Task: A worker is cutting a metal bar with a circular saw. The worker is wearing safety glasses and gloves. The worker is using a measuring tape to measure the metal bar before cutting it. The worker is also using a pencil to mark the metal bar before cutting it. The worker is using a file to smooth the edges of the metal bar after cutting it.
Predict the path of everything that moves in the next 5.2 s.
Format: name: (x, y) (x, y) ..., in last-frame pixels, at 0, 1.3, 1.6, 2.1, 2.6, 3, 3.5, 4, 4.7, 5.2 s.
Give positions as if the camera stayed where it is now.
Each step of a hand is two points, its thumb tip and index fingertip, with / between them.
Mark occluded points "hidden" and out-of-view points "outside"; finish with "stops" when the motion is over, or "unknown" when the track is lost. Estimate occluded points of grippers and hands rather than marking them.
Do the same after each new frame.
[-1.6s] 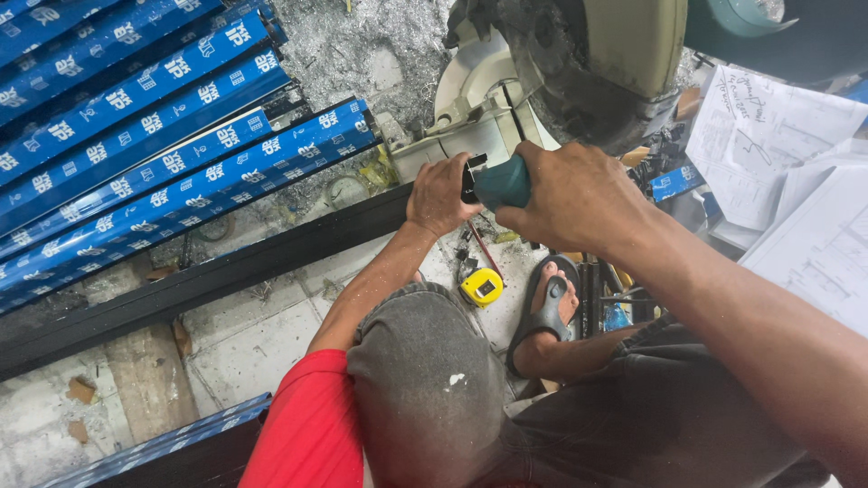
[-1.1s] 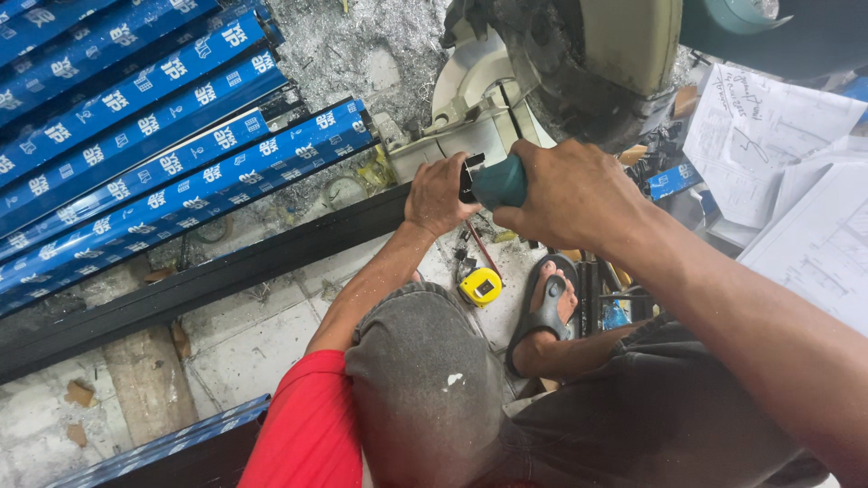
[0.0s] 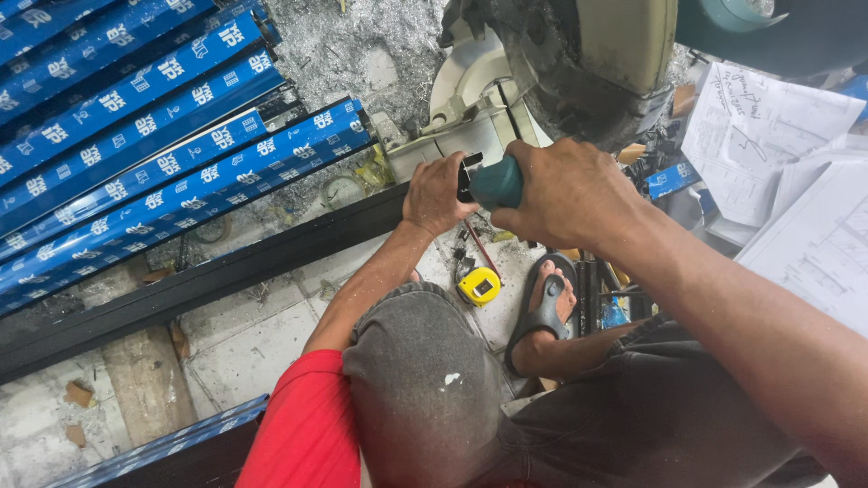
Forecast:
teal electric drill: (499, 184) (500, 186) (497, 184) (510, 171) (520, 136) (511, 139) (504, 140) (487, 147) stops
right hand: (498, 219)/(516, 167) (497, 222)/(515, 170) (495, 224)/(509, 171) (512, 212)/(527, 153) (521, 168)/(544, 132) (513, 172)/(541, 135) (501, 171)/(529, 132) (486, 175)/(508, 128) stops

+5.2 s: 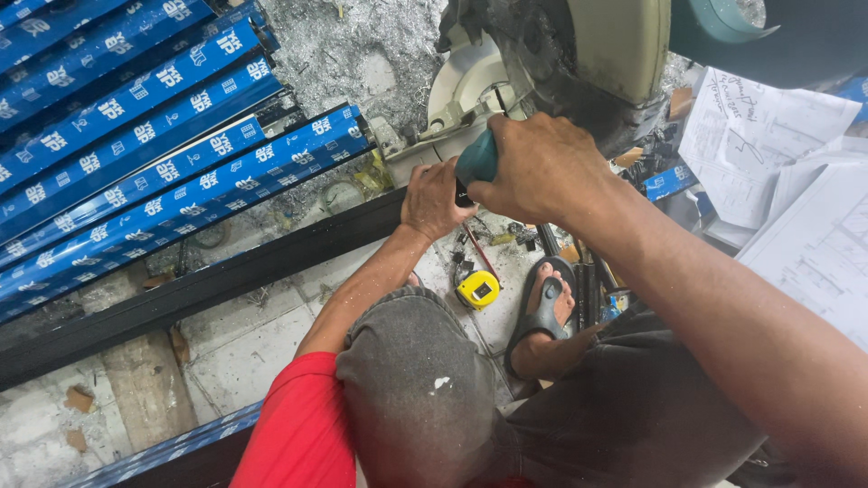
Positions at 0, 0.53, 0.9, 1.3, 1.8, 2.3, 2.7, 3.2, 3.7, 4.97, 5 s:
teal electric drill: (479, 160) (478, 160) (480, 158) (487, 162) (542, 175) (498, 173) (478, 174) (481, 164) (448, 170) (472, 194) (472, 194)
small metal profile piece: (462, 195) (462, 195) (463, 194) (463, 191) (449, 182) (348, 193) stops
left hand: (481, 205)/(460, 162) (480, 206)/(460, 163) (480, 200)/(460, 161) (481, 203)/(462, 159) (472, 203)/(439, 154) (377, 203)/(324, 184) (376, 204)/(321, 184) (370, 201)/(319, 188) (370, 202)/(317, 190) (370, 200)/(317, 184) (370, 200)/(317, 183)
right hand: (482, 188)/(500, 134) (479, 191)/(502, 136) (475, 198)/(497, 143) (484, 196)/(506, 136) (535, 213)/(554, 153) (488, 204)/(522, 169) (473, 206)/(501, 165) (478, 192)/(504, 157) (447, 215)/(468, 159) (470, 227)/(499, 190) (471, 228)/(499, 190)

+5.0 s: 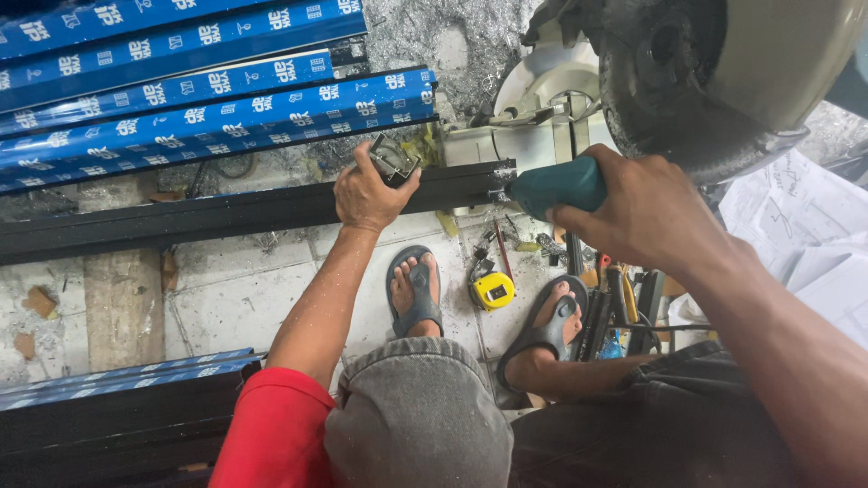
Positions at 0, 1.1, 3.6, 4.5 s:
teal electric drill: (562, 188) (671, 231) hidden hidden
black metal bar with blue film: (255, 210) (255, 210) (209, 229) (229, 238)
left hand: (419, 174)/(371, 142) (419, 176)/(369, 143) (298, 220)/(296, 218) (293, 243)/(288, 224)
right hand: (553, 221)/(588, 191) (680, 264)/(704, 210) (594, 270)/(626, 224) (558, 250)/(561, 179)

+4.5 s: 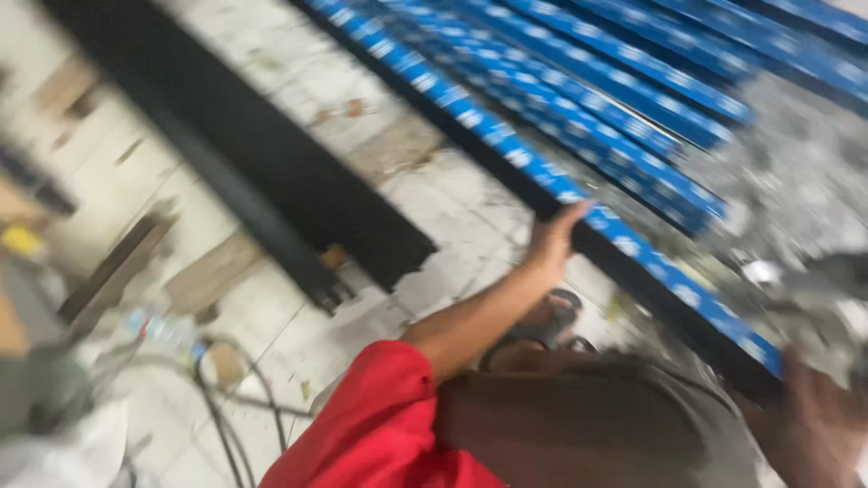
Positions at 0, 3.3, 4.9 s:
black metal bar with blue film: (522, 169) (532, 108) (532, 108)
long black metal bar: (203, 163) (204, 198) (316, 118)
left hand: (584, 201)/(573, 192) (241, 206)/(195, 209) (431, 181)/(427, 158)

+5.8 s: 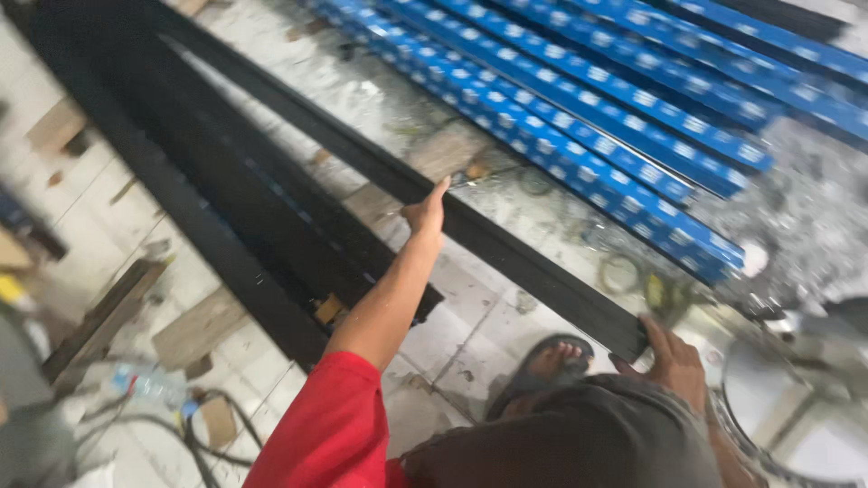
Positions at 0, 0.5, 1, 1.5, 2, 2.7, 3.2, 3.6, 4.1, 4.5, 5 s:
long black metal bar: (400, 179) (505, 211) (540, 227) (559, 243) (569, 251) stops
yellow tape measure: hidden (616, 436) (616, 436) (616, 436) (618, 431) (676, 436) (633, 402) (633, 352) stops
red pencil: hidden (657, 421) (657, 421) (659, 404) (682, 417) (726, 442) (742, 455) (823, 448) (839, 448) (847, 464) (854, 483)
left hand: (447, 179)/(407, 213) (543, 218)/(504, 227) (559, 228)/(503, 201) (609, 320)/(633, 278) (637, 338)/(668, 294) (735, 446)/(709, 428) (702, 426)/(704, 412) (694, 353)/(681, 321) (702, 336)/(687, 321) stops
right hand: (613, 366)/(641, 316) (705, 403)/(739, 363) outside (635, 427)/(653, 418) (628, 444)/(640, 420) (690, 442)/(711, 429) (712, 468)/(719, 455) (813, 426)/(820, 425) (809, 408)/(819, 410) (838, 460)/(835, 447) (833, 422)/(817, 400)

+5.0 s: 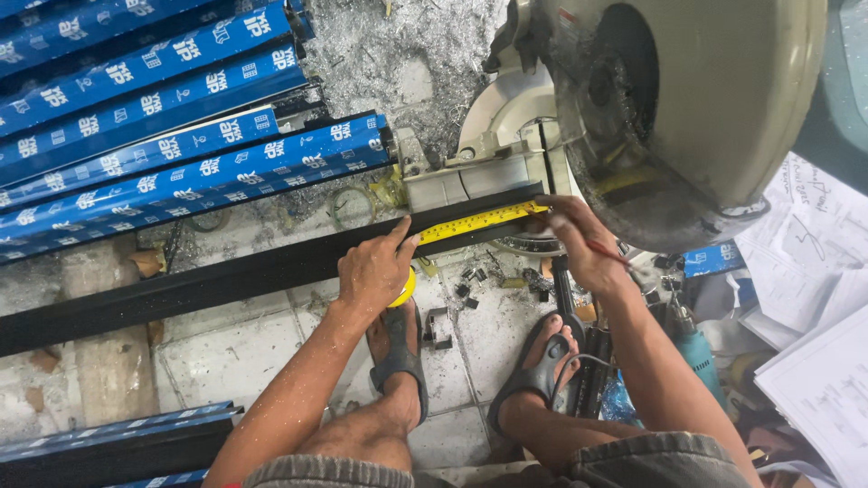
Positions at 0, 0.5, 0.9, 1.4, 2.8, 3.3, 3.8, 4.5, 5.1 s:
long black metal bar: (274, 268) (274, 268) (274, 268) (274, 268) (274, 268) (274, 268) (274, 268) (262, 275) (284, 244)
yellow tape measure: (400, 286) (399, 287) (400, 286) (399, 287) (422, 316) (471, 324) (486, 338) stops
red pencil: (597, 247) (572, 216) (572, 216) (572, 217) (538, 323) (526, 342) (517, 356) (521, 343) (521, 343)
left hand: (414, 239)/(407, 224) (413, 238)/(407, 222) (413, 237)/(407, 222) (412, 236)/(406, 223) (451, 279)/(444, 234) (482, 427)/(534, 383) (511, 442)/(512, 406) (402, 273)/(372, 220) (444, 238)/(405, 174)
right hand: (547, 213)/(531, 196) (529, 212)/(522, 204) (528, 214)/(520, 203) (525, 214)/(519, 205) (486, 319)/(478, 297) (492, 342)/(486, 322) (493, 343)/(500, 323) (532, 365)/(512, 323) outside

